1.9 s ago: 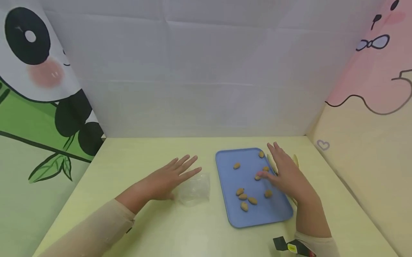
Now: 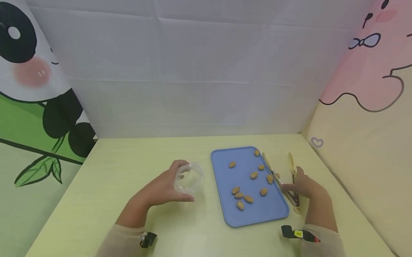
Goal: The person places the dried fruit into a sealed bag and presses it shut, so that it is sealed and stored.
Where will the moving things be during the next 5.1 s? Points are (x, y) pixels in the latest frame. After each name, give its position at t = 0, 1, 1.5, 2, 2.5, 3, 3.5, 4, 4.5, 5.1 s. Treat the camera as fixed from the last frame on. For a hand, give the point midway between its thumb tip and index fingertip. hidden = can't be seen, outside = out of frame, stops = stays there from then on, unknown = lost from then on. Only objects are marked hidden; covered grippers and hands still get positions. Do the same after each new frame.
yellow-tipped metal tongs: (286, 181) (285, 176) (290, 168) (271, 167) (259, 173) (256, 175) (254, 175) (252, 175) (250, 172) (236, 177)
almond: (232, 165) (232, 165) (232, 165) (232, 165) (232, 165) (232, 165) (233, 165) (233, 162) (233, 157) (226, 155)
right hand: (283, 176) (285, 176) (288, 168) (270, 171) (257, 177) (256, 180) (254, 179) stops

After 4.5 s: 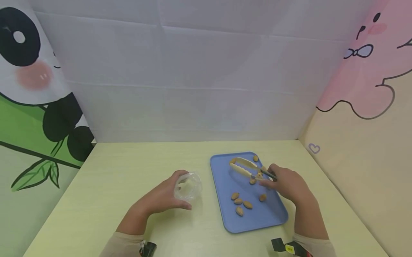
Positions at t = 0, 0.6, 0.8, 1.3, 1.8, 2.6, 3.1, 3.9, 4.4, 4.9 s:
yellow-tipped metal tongs: (258, 173) (255, 173) (251, 173) (241, 180) (230, 188) (230, 185) (248, 175) (264, 177) (269, 181) (272, 185)
almond: (233, 161) (227, 159) (220, 159) (204, 169) (192, 179) hidden hidden hidden hidden hidden
right hand: (257, 180) (256, 181) (253, 183) (241, 190) (231, 197) (229, 191) (246, 184) (264, 186) (270, 190) (274, 193)

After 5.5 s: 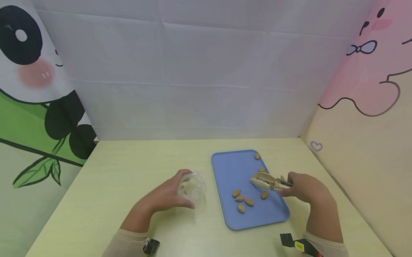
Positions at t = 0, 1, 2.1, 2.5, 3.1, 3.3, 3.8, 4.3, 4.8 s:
yellow-tipped metal tongs: (276, 183) (275, 178) (263, 171) (253, 173) (236, 181) (232, 184) (226, 183) (235, 178) (246, 174)
almond: (255, 178) (254, 170) (235, 158) (222, 160) (201, 171) (196, 174) hidden hidden hidden
right hand: (276, 191) (276, 187) (266, 180) (256, 183) (239, 191) (235, 193) (227, 192) (235, 188) (245, 184)

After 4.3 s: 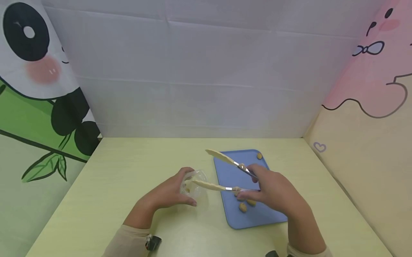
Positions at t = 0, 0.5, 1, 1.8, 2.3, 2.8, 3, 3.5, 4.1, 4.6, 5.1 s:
yellow-tipped metal tongs: (237, 178) (248, 173) (265, 176) (275, 198) (270, 199) (268, 199) (269, 197) (272, 192) (268, 186) (259, 180) (241, 180)
almond: (242, 198) (242, 198) (242, 198) (242, 198) (242, 198) (243, 196) (243, 194) (244, 184) (237, 175) (226, 169) (206, 171)
right hand: (237, 187) (247, 183) (264, 185) (280, 205) (276, 206) (273, 205) (275, 205) (278, 199) (271, 194) (261, 189) (243, 187)

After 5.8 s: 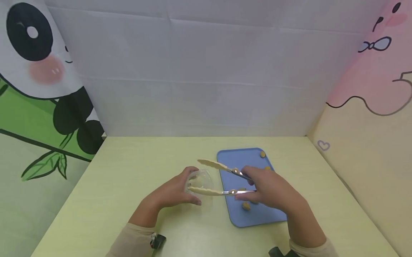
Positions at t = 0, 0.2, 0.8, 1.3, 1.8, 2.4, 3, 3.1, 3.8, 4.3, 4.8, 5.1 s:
yellow-tipped metal tongs: (231, 182) (234, 181) (248, 178) (262, 180) (271, 186) (271, 195) (269, 197) (269, 197) (270, 189) (267, 183) (260, 178) (252, 178)
almond: (242, 191) (242, 191) (242, 191) (242, 191) (242, 191) (242, 191) (244, 189) (243, 189) (240, 178) (236, 171) (227, 165) (219, 166)
right hand: (235, 191) (237, 190) (250, 188) (264, 190) (273, 196) (274, 203) (273, 203) (273, 203) (273, 197) (269, 193) (260, 186) (254, 187)

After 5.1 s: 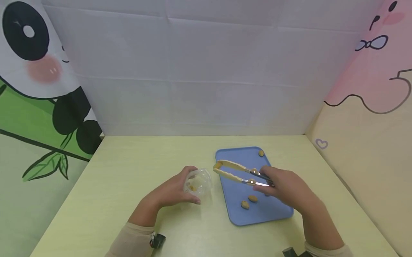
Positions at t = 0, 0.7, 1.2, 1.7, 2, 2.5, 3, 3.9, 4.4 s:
yellow-tipped metal tongs: (250, 177) (231, 181) (228, 184) (239, 181) (253, 178) (273, 184) (282, 193) (285, 206) (285, 206)
almond: (218, 165) (198, 173) hidden hidden hidden hidden hidden hidden hidden
right hand: (252, 185) (233, 188) (231, 192) (242, 189) (254, 186) (276, 193) (286, 202) (290, 213) (290, 214)

